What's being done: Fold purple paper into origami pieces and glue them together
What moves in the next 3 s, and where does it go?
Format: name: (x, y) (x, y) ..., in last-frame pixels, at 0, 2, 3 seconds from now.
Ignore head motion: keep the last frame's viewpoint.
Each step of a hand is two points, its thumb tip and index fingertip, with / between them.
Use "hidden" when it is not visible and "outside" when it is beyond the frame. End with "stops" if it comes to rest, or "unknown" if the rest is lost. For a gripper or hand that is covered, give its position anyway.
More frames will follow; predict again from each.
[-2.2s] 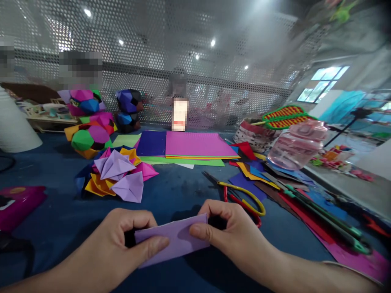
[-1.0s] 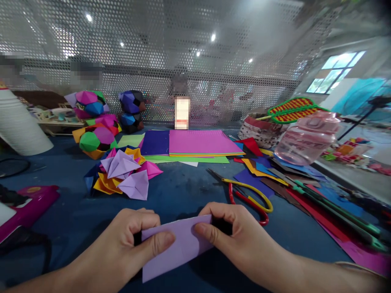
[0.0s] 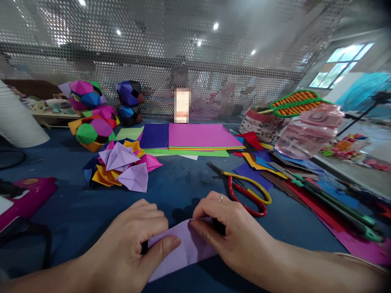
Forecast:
light purple paper sheet: (182, 247) (184, 246) (169, 249)
red and yellow handled scissors: (240, 186) (240, 186) (198, 257)
left hand: (176, 233)/(152, 253) (164, 261)/(157, 272) (164, 256)/(193, 203)
right hand: (198, 220)/(198, 229) (214, 242)/(193, 220) (175, 250)/(177, 237)

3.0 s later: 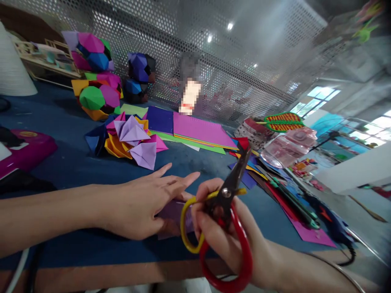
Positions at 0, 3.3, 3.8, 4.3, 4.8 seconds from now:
light purple paper sheet: (178, 218) (170, 223) (184, 217) (187, 213) (186, 213)
red and yellow handled scissors: (221, 218) hidden (252, 201) (238, 175) (238, 175)
left hand: (173, 224)/(203, 184) (161, 209)/(202, 197) (175, 207)/(201, 203) (174, 206)/(203, 190) (175, 208)/(201, 182)

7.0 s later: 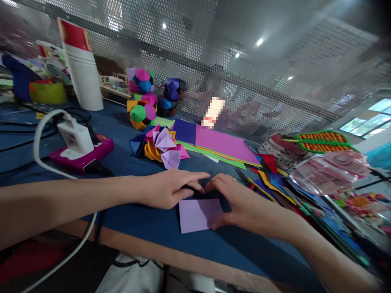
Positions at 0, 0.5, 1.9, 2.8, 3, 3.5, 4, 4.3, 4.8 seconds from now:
light purple paper sheet: (200, 215) (206, 199) (203, 196) (211, 189) (216, 197) (216, 199) (217, 198) (214, 197) (212, 197)
right hand: (212, 221)/(208, 196) (227, 184)/(222, 185) (227, 200)/(212, 184) (229, 205)/(213, 202) (231, 208)/(217, 210) (231, 218)/(225, 222) (228, 210)/(229, 212) (220, 205)/(228, 210) (218, 207)/(228, 210)

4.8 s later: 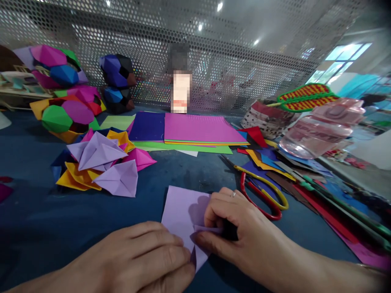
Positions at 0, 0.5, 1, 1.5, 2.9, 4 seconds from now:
light purple paper sheet: (188, 223) (189, 218) (190, 218) (191, 217) (194, 243) (193, 247)
left hand: (183, 278)/(199, 269) outside/(206, 271) (188, 265)/(204, 271) (187, 262)/(202, 271) (168, 270)/(186, 289) (177, 249)/(171, 262)
right hand: (201, 231)/(214, 234) (203, 233)/(214, 233) (204, 234)/(208, 218) (204, 236)/(207, 214) (226, 257)/(200, 269) outside

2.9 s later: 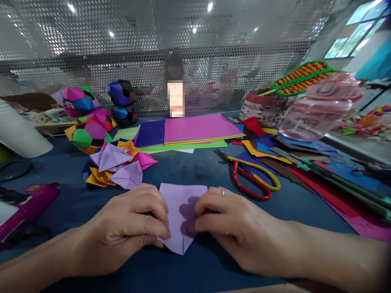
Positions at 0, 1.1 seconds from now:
left hand: (162, 233)/(173, 243) (173, 224)/(167, 231)
right hand: (209, 226)/(188, 235) outside/(182, 254)

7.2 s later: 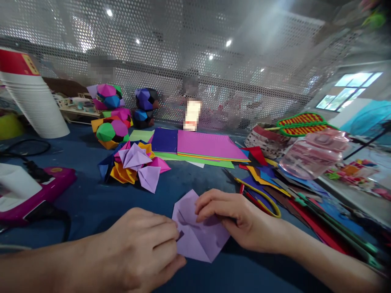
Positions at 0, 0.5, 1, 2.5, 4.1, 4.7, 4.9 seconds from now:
light purple paper sheet: (199, 229) (200, 249) (197, 245) (189, 234) (193, 228) (216, 247) (212, 245)
left hand: (183, 255)/(177, 252) (183, 285)/(193, 271) unknown
right hand: (221, 218)/(200, 226) (214, 263)/(205, 266) (206, 250)/(206, 258) (196, 241)/(208, 239) (209, 220)/(201, 203) (244, 247)/(210, 242) (223, 239)/(205, 236)

